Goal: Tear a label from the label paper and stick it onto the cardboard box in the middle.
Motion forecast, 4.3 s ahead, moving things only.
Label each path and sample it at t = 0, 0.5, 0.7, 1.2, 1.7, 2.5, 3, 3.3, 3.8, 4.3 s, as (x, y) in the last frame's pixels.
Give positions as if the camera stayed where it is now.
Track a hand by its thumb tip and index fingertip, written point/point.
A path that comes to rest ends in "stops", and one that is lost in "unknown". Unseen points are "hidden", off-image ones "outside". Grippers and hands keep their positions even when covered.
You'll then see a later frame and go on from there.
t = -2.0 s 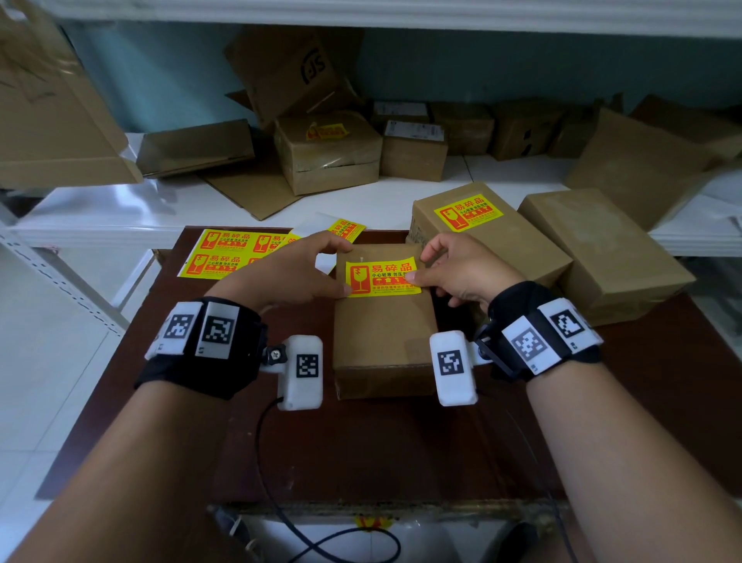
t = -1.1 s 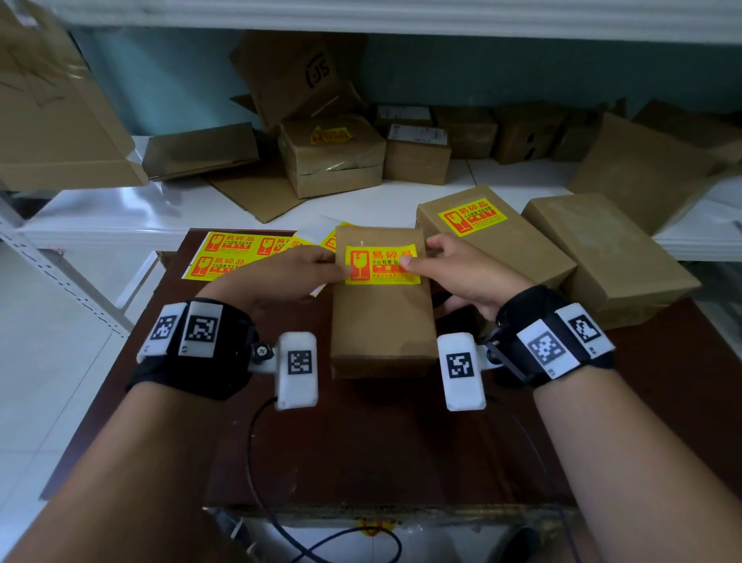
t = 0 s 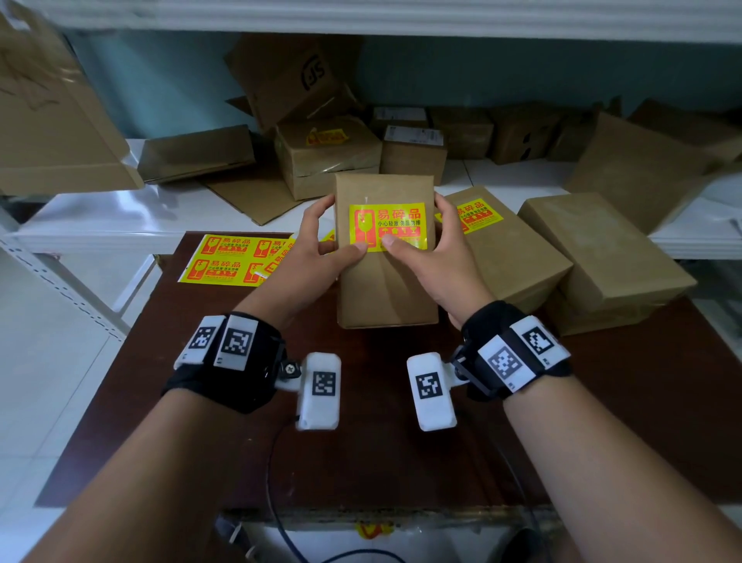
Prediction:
narrow cardboard box with yellow label: (387, 251) (390, 253) (387, 251) (383, 250) (386, 249) (383, 248) (388, 248) (384, 249) (381, 252) (372, 248)
left hand: (363, 241)/(338, 195) (362, 247)/(342, 196) (360, 246)/(338, 196) (358, 245)/(336, 196) (358, 242)/(339, 192) (347, 244)/(339, 190) (359, 247)/(343, 191) (358, 232)/(338, 191) (351, 242)/(335, 194) (343, 235)/(328, 189)
right hand: (385, 237)/(433, 194) (386, 244)/(430, 207) (392, 239)/(423, 205) (417, 231)/(419, 198) (399, 221)/(412, 201) (404, 230)/(415, 199) (410, 226)/(416, 200) (410, 229)/(412, 201) (416, 233)/(409, 206) (412, 227)/(409, 209)

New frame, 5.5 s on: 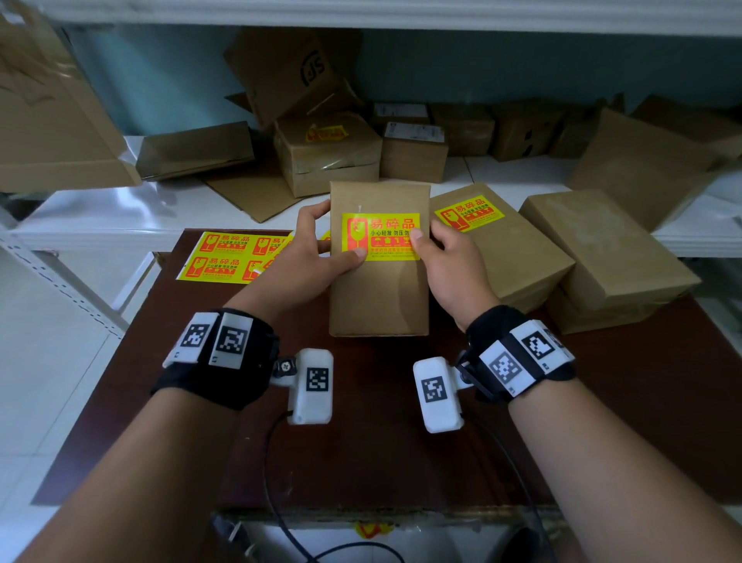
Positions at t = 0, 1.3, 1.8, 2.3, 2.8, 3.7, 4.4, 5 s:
left hand: (362, 249)/(333, 203) (351, 226)/(334, 214) (346, 228)/(332, 214) (359, 219)/(329, 212) (344, 213)/(334, 218) (324, 213)/(341, 230) (329, 262)/(352, 214) (355, 221)/(345, 216)

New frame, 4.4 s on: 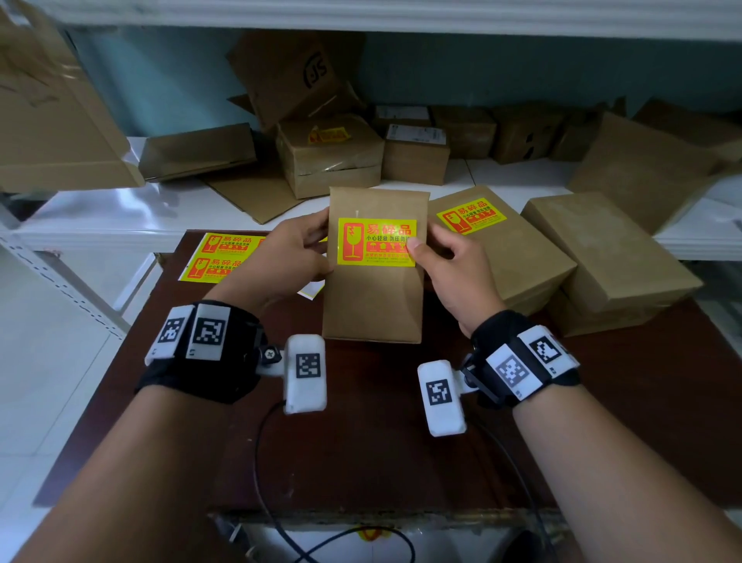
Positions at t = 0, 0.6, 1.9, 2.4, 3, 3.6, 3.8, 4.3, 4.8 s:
narrow cardboard box with yellow label: (376, 265) (374, 265) (390, 268) (392, 269) (388, 268) (391, 269) (391, 268) (384, 265) (384, 265)
left hand: (331, 263)/(355, 216) (358, 223)/(348, 218) (365, 211)/(343, 209) (361, 214)/(346, 216) (357, 214)/(343, 219) stops
right hand: (410, 239)/(417, 216) (408, 238)/(413, 216) (406, 224)/(423, 225) (421, 214)/(411, 222) (431, 206)/(417, 242) (424, 222)/(410, 231) (433, 222)/(420, 221) (407, 245)/(405, 219) (419, 260)/(415, 216)

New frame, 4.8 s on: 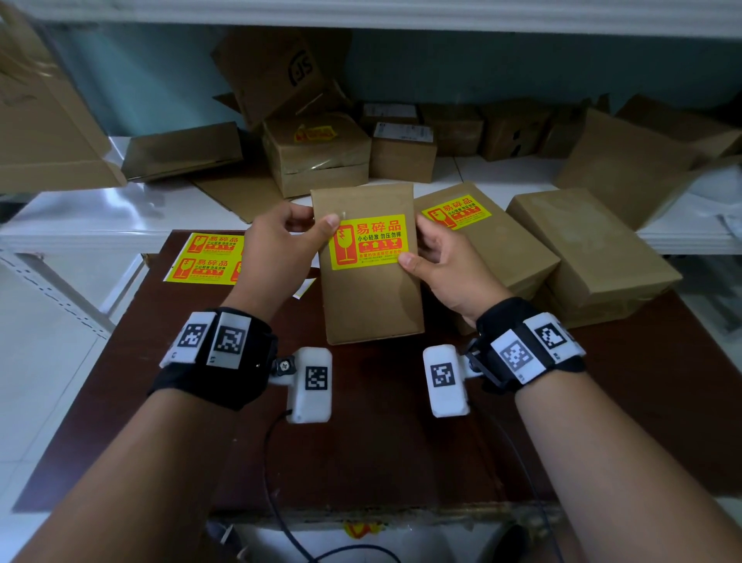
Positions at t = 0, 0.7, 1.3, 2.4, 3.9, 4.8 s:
left hand: (335, 211)/(324, 218) (336, 212)/(326, 218) (346, 255)/(331, 210) (329, 264)/(339, 208) (345, 231)/(336, 217) (351, 235)/(340, 221)
right hand: (404, 257)/(399, 213) (404, 255)/(400, 215) (405, 252)/(402, 213) (407, 255)/(404, 216) (392, 229)/(392, 217) (392, 214)/(402, 225)

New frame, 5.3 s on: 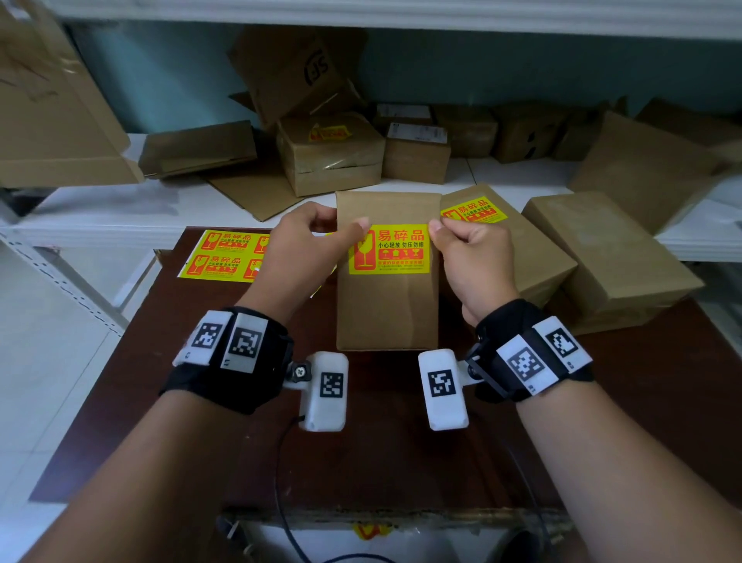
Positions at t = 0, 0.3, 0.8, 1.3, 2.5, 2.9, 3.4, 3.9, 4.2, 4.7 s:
narrow cardboard box with yellow label: (388, 270) (383, 270) (383, 260) (382, 259) (388, 260) (380, 257) (382, 260) (383, 261) (384, 264) (389, 274)
left hand: (367, 215)/(354, 220) (353, 213)/(352, 231) (364, 237)/(356, 207) (342, 265)/(357, 209) (365, 243)/(359, 208) (352, 255)/(350, 204) (353, 244)/(353, 207) (353, 259)/(329, 212) (356, 259)/(332, 219) (355, 262)/(347, 225)
right hand: (430, 220)/(433, 216) (431, 220)/(434, 235) (400, 245)/(405, 212) (419, 258)/(417, 210) (405, 248)/(414, 216) (421, 254)/(426, 209) (409, 241)/(419, 209) (402, 252)/(423, 220) (400, 259)/(423, 221) (403, 255)/(412, 222)

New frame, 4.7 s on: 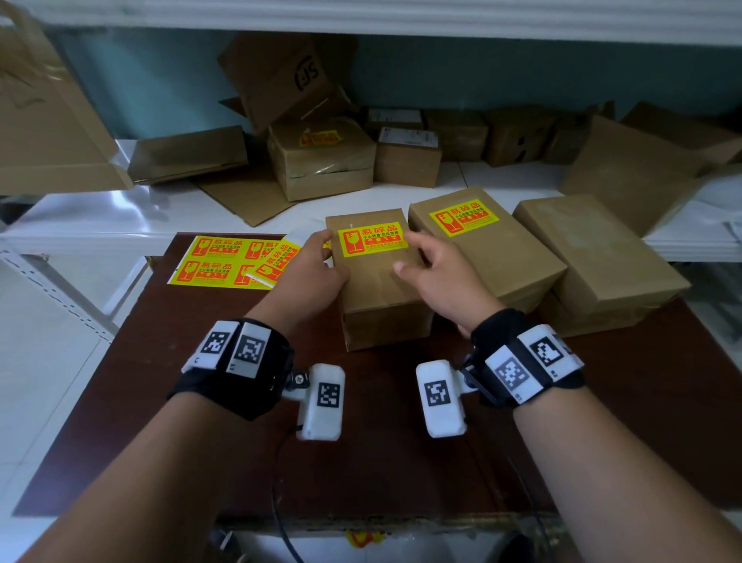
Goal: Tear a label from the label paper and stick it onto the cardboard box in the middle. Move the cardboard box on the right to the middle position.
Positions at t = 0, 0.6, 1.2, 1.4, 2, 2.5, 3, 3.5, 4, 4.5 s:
narrow cardboard box with yellow label: (379, 279) (383, 275) (366, 263) (369, 252) stops
wider cardboard box with yellow label: (487, 252) (478, 255) (456, 259) stops
plain cardboard box: (599, 260) (599, 260) (599, 260) (599, 260) (613, 263) (635, 254) (574, 242) (411, 386) (398, 426) (390, 416)
left hand: (346, 267)/(337, 229) (357, 270)/(351, 241) (334, 261)/(342, 229) (330, 252)/(337, 222) (612, 265)/(583, 224) (617, 264)/(596, 234) (513, 262)/(525, 200) (346, 436)/(353, 352) (342, 460)/(342, 390) (337, 437)/(338, 380)
right hand: (393, 260)/(402, 226) (444, 259)/(444, 237) (403, 273)/(408, 240) (435, 252)/(434, 227) (674, 261)/(703, 240) (692, 262)/(683, 255) (650, 260)/(635, 226) (476, 399)/(485, 343) (456, 429)/(465, 381) (445, 428)/(450, 395)

